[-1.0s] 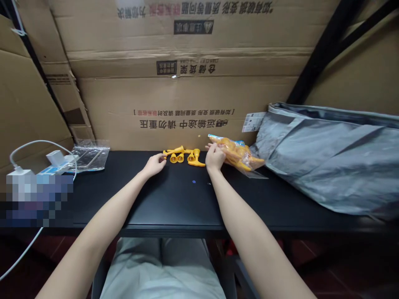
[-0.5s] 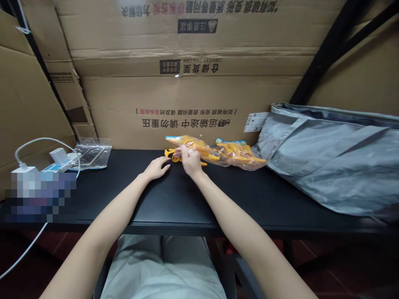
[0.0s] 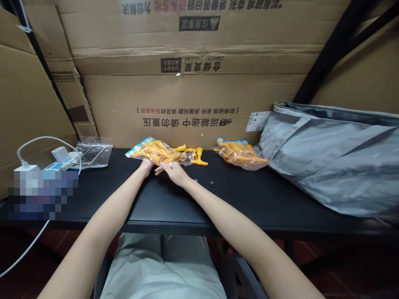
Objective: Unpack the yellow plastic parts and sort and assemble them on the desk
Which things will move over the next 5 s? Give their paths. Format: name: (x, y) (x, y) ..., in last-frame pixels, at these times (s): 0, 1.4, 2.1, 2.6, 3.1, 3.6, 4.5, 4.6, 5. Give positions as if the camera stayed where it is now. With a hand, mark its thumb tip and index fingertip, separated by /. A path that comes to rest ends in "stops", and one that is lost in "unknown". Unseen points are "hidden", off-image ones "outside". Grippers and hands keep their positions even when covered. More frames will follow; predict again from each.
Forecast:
clear plastic parts bag with colorful header: (156, 152) (159, 156) (161, 157) (159, 156) (161, 150) (159, 140) (161, 136) (161, 135) (164, 117)
left hand: (162, 155)/(159, 155) (145, 149)/(150, 148) (145, 155)/(150, 150) (142, 153)/(147, 156) (142, 147)/(148, 149) (143, 127)/(150, 133) (144, 118)/(151, 122) (144, 119)/(152, 123) (142, 113)/(148, 110)
right hand: (159, 162)/(154, 174) (171, 161)/(171, 157) (168, 164)/(171, 167) (167, 162)/(169, 168) (171, 154)/(171, 156) (175, 129)/(174, 129) (177, 119)/(177, 127) (177, 120)/(178, 127) (183, 117)/(182, 119)

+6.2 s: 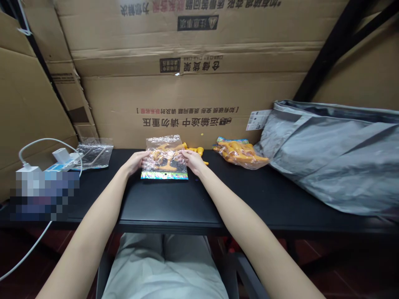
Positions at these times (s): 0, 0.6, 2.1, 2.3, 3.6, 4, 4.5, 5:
clear plastic parts bag with colorful header: (165, 158) (164, 160) (163, 163) (174, 154) (108, 130) (95, 152) stops
right hand: (179, 151)/(180, 153) (177, 149)/(179, 152) (178, 148)/(181, 157) (190, 142)/(188, 149) (195, 139)/(189, 144) (186, 145)/(183, 150) (185, 148)/(182, 151) (220, 148)/(214, 147)

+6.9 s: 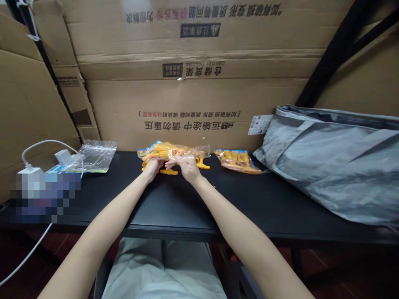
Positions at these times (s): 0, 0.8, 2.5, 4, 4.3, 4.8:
clear plastic parts bag with colorful header: (174, 153) (168, 156) (174, 150) (159, 115) (177, 143) (174, 155)
left hand: (163, 156)/(165, 152) (154, 152)/(161, 150) (163, 141)/(167, 146) (147, 110)/(155, 110) (161, 145)/(165, 146) (152, 150)/(153, 157)
right hand: (171, 156)/(170, 167) (186, 151)/(186, 155) (182, 145)/(181, 152) (192, 118)/(186, 115) (198, 138)/(186, 142) (190, 149)/(186, 151)

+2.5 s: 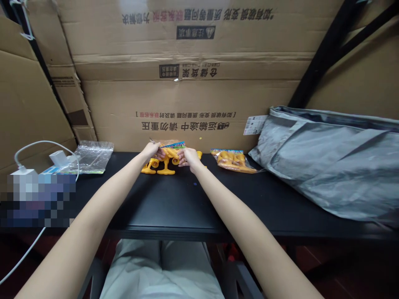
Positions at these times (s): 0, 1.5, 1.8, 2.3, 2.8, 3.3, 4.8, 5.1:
clear plastic parts bag with colorful header: (171, 150) (156, 115) (174, 144) (171, 155) (172, 158) (164, 164) (161, 167) (159, 169)
left hand: (161, 142)/(165, 147) (144, 111)/(153, 110) (158, 146)/(162, 147) (150, 151)/(150, 158) (153, 153)/(150, 163) (151, 150)/(146, 159) (139, 145)/(137, 152) (136, 145)/(135, 151)
right hand: (179, 146)/(179, 152) (189, 118)/(183, 115) (195, 139)/(183, 142) (187, 149)/(184, 151) (189, 145)/(185, 156) (182, 145)/(179, 158) (176, 150)/(176, 157) (173, 151)/(173, 158)

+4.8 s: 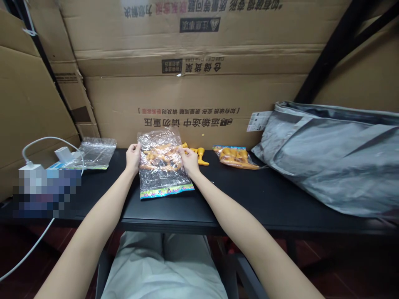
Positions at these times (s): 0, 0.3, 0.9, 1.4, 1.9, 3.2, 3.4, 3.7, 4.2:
clear plastic parts bag with colorful header: (163, 163) (162, 164) (171, 154) (174, 148) (170, 146) (95, 152) stops
left hand: (141, 142)/(140, 148) (138, 142)/(138, 147) (165, 159)/(160, 142) (169, 167)/(183, 159) (165, 162)/(178, 157) (118, 161)/(109, 156) (115, 162)/(115, 156) (121, 160)/(122, 161) (158, 170)/(158, 160)
right hand: (179, 146)/(178, 153) (176, 147)/(175, 154) (189, 141)/(186, 148) (195, 139)/(191, 147) (192, 140)/(188, 146) (171, 162)/(170, 165) (171, 164)/(169, 167) (167, 168)/(168, 172) (169, 165)/(168, 168)

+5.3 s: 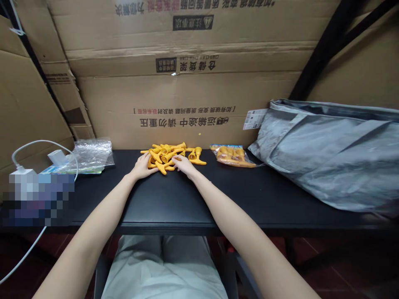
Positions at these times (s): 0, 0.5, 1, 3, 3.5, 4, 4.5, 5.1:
clear bag of yellow parts: (233, 155) (233, 155) (233, 155) (231, 155) (232, 158) (234, 157) (231, 149) (166, 131)
right hand: (171, 159)/(170, 158) (182, 151)/(181, 147) (183, 147)/(183, 140) (216, 163)/(218, 152) (222, 161)/(221, 151) (225, 158)/(223, 153) (225, 146)/(225, 143) (177, 130)/(168, 119)

